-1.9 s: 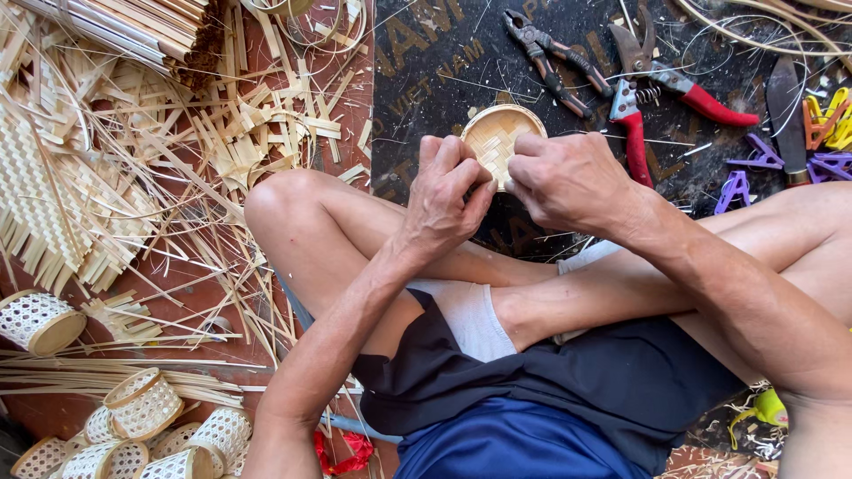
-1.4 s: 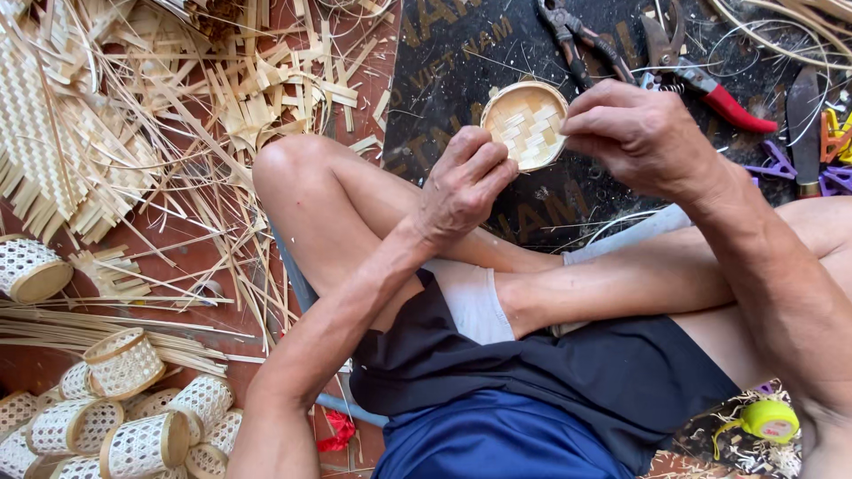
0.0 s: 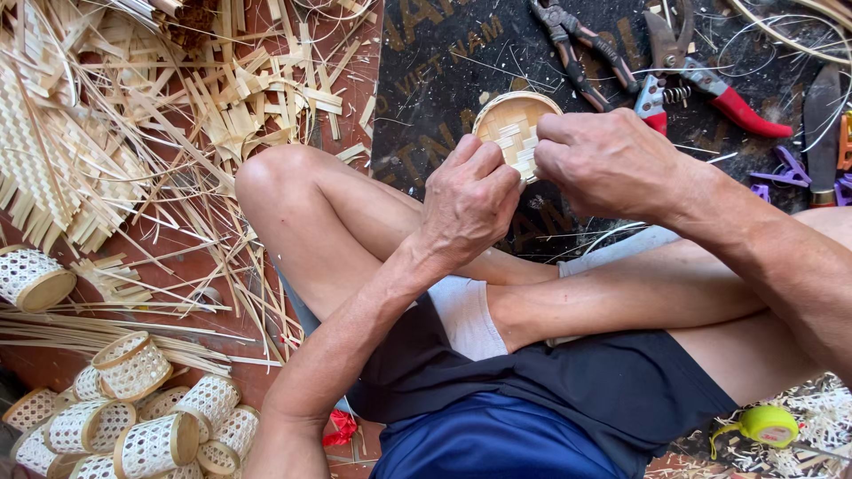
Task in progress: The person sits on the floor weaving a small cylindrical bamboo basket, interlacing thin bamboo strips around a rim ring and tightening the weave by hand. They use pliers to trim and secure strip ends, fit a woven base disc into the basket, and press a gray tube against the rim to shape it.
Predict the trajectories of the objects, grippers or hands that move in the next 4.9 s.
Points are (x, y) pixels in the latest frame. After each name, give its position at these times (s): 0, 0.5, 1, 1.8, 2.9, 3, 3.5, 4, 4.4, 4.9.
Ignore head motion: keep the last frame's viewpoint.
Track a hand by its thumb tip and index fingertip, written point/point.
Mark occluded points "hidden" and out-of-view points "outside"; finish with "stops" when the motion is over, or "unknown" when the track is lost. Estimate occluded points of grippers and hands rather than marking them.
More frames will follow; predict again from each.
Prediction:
small woven bamboo basket: (516, 134) (513, 131) (518, 128) (497, 160) (516, 189) (518, 188) (518, 187) (520, 206) stops
left hand: (516, 182)/(507, 187) (506, 173)/(502, 176) (508, 174)/(505, 175) (465, 142)/(461, 123) (480, 174)/(483, 162) (482, 182)/(485, 160) (488, 203)/(484, 160) (497, 245)/(498, 228) (494, 261)/(506, 243) (496, 260)/(504, 245)
right hand: (559, 170)/(563, 165) (542, 166)/(552, 160) (528, 170)/(547, 160) (541, 146)/(538, 142) (571, 141)/(561, 136) (577, 162)/(570, 153) (554, 185)/(551, 161) (545, 239)/(553, 217) (533, 252)/(544, 243) (529, 253)/(547, 247)

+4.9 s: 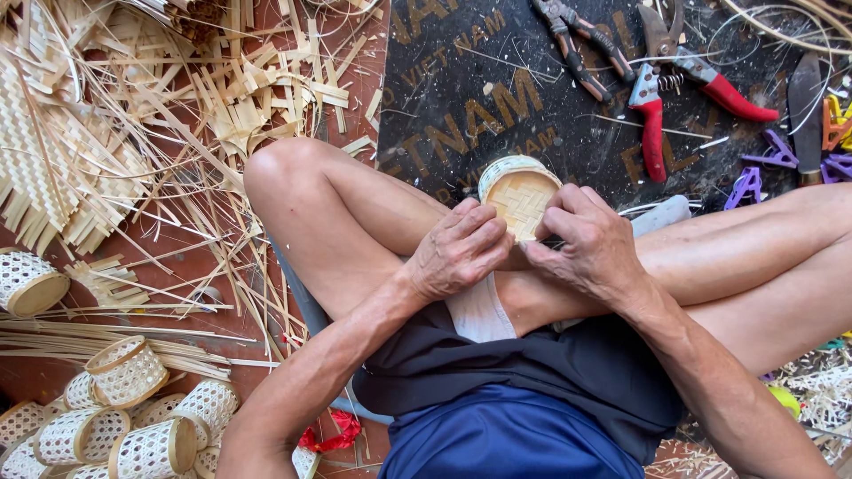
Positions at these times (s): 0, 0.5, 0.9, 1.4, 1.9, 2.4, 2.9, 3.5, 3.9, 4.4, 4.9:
small woven bamboo basket: (519, 197) (518, 205) (518, 198) (519, 202) (520, 210) (518, 203) (518, 203) (509, 235) (512, 242) (505, 156) (517, 195)
gray plastic tube: (301, 290) (301, 290) (301, 290) (301, 290) (301, 290) (301, 290) (301, 290) (301, 290) (301, 290) (301, 290) (295, 255)
left hand: (499, 251)/(507, 235) (501, 244)/(512, 221) (500, 247)/(511, 223) (499, 235)/(510, 210) (498, 245)/(512, 218) (495, 172)/(498, 160) (491, 204)/(487, 171) (494, 258)/(491, 245) (497, 264)/(493, 244) (501, 197)/(499, 190) (311, 240)/(275, 236)
right hand: (531, 244)/(549, 237) (539, 236)/(541, 223) (541, 240)/(543, 234) (546, 232)/(545, 222) (549, 209)/(559, 191) (544, 171)/(547, 166) (546, 202)/(556, 192) (540, 256)/(550, 242) (542, 264)/(550, 256) (623, 159)/(628, 141) (672, 97)/(666, 98)

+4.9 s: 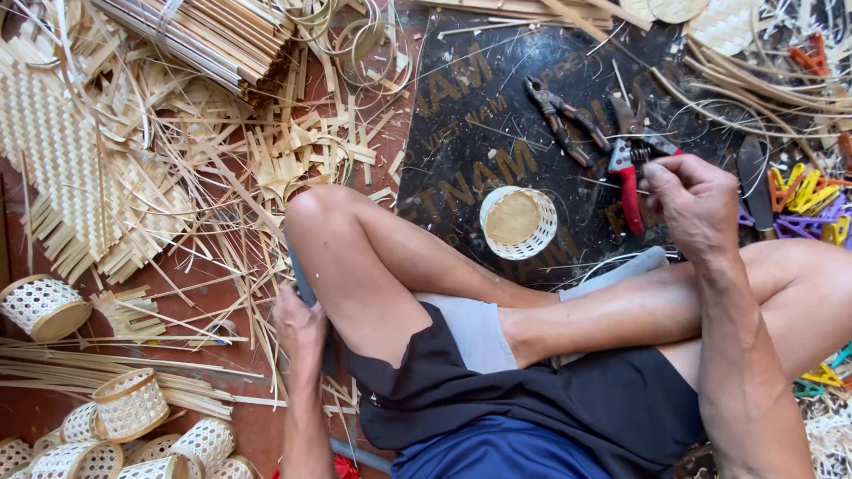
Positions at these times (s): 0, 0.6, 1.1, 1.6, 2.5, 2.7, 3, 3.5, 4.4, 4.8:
small woven bamboo basket: (518, 222) (518, 222) (518, 222) (533, 267) (533, 266) (531, 268) (531, 268) (534, 276) (525, 268) (540, 270)
gray plastic tube: (307, 295) (732, 230) (707, 284) (596, 338) (565, 308) (564, 296) (571, 293) (598, 327) (598, 318) (571, 317)
left hand: (322, 284)/(288, 278) (555, 214)/(558, 165) (493, 229)/(491, 214) (499, 250)/(501, 239) (506, 237)/(510, 226) (508, 234)/(514, 222) (508, 231)/(512, 224) (530, 231)/(527, 213) (501, 248)/(489, 218) (507, 243)/(503, 234)
right hand: (646, 167)/(641, 169) (812, 224)/(812, 150) (759, 340)/(783, 294) (578, 346)/(610, 307) (526, 310)/(558, 269) (534, 301)/(568, 265) (539, 294)/(572, 259) (577, 331)/(613, 294) (564, 317)/(587, 278) (535, 324)/(568, 285)

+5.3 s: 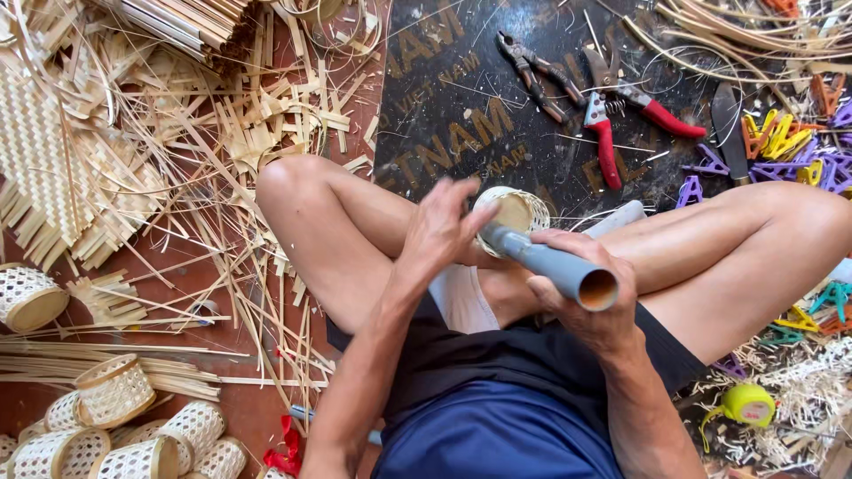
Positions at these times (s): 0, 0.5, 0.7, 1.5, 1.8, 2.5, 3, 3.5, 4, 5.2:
small woven bamboo basket: (511, 221) (516, 221) (510, 221) (504, 219) (507, 213) (510, 221) (500, 199) (511, 207) (515, 210) (497, 202)
gray plastic tube: (549, 265) (553, 269) (538, 258) (538, 252) (525, 252) (713, 210) (531, 49) (547, 54) stops
left hand: (495, 201)/(483, 188) (484, 211)/(483, 207) (480, 221)/(477, 218) (478, 223)/(472, 197) (494, 184)/(491, 178) (483, 216)/(479, 205) (475, 193)/(471, 178) (480, 215)/(476, 201) (482, 219)/(457, 189) (478, 183)/(477, 178)
right hand: (523, 272)/(546, 229) (526, 277)/(550, 233) (522, 275)/(544, 234) (508, 272)/(527, 227) (511, 270)/(523, 222) (710, 214)/(719, 174) (564, 96)/(527, 75) (541, 201)/(546, 195) (538, 188)/(549, 160) (511, 176)/(512, 162)

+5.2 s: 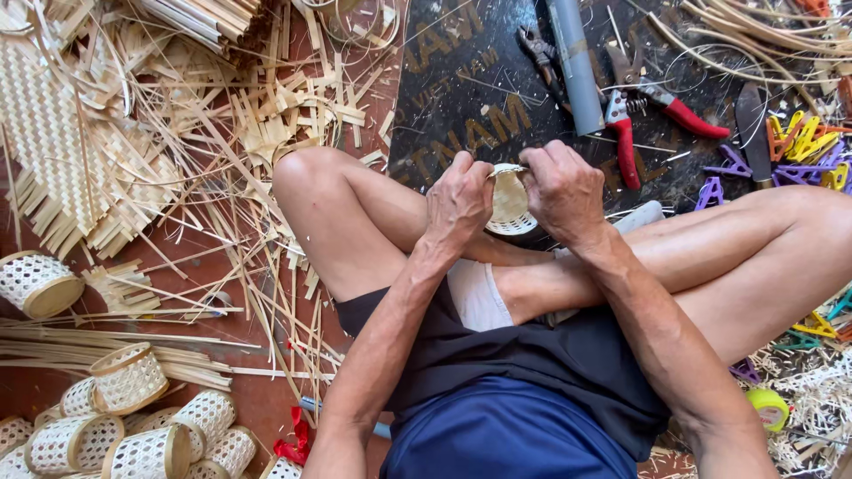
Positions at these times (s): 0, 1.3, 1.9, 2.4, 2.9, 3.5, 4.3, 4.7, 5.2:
small woven bamboo basket: (510, 200) (511, 197) (511, 199) (515, 199) (511, 198) (516, 198) (515, 183) (519, 178) (509, 183)
left hand: (491, 181)/(490, 176) (477, 198)/(468, 181) (488, 209)/(481, 200) (488, 183)/(488, 182) (481, 204)/(478, 192) (492, 203)/(486, 183) (488, 200)/(483, 179) (487, 177)/(489, 165) (480, 114)/(479, 137)
right hand: (525, 174)/(527, 160) (561, 184)/(559, 181) (549, 198)/(552, 193) (537, 168)/(539, 171) (544, 194)/(550, 185) (515, 174)/(527, 171) (547, 192)/(553, 191) (553, 175)/(555, 167) (555, 109)/(557, 135)

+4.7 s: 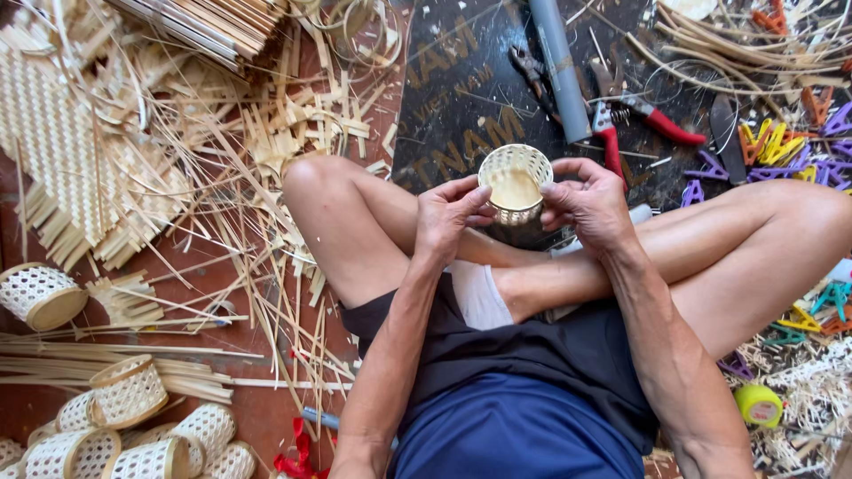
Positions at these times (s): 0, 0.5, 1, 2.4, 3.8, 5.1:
small woven bamboo basket: (515, 182) (507, 188) (507, 166) stops
gray plastic tube: (558, 64) (558, 64) (558, 64) (558, 64) (523, 207) (524, 273)
long flat bamboo strip: hidden hidden outside outside (698, 229) (604, 272)
left hand: (483, 188)/(485, 178) (476, 129)/(475, 151) (478, 169)/(476, 169) (434, 153)/(438, 147) (519, 202)/(533, 200) (512, 244)/(537, 221)
right hand: (546, 185)/(547, 178) (545, 124)/(549, 148) (536, 165)/(533, 163) outside (607, 218)/(600, 211) (652, 306)/(644, 275)

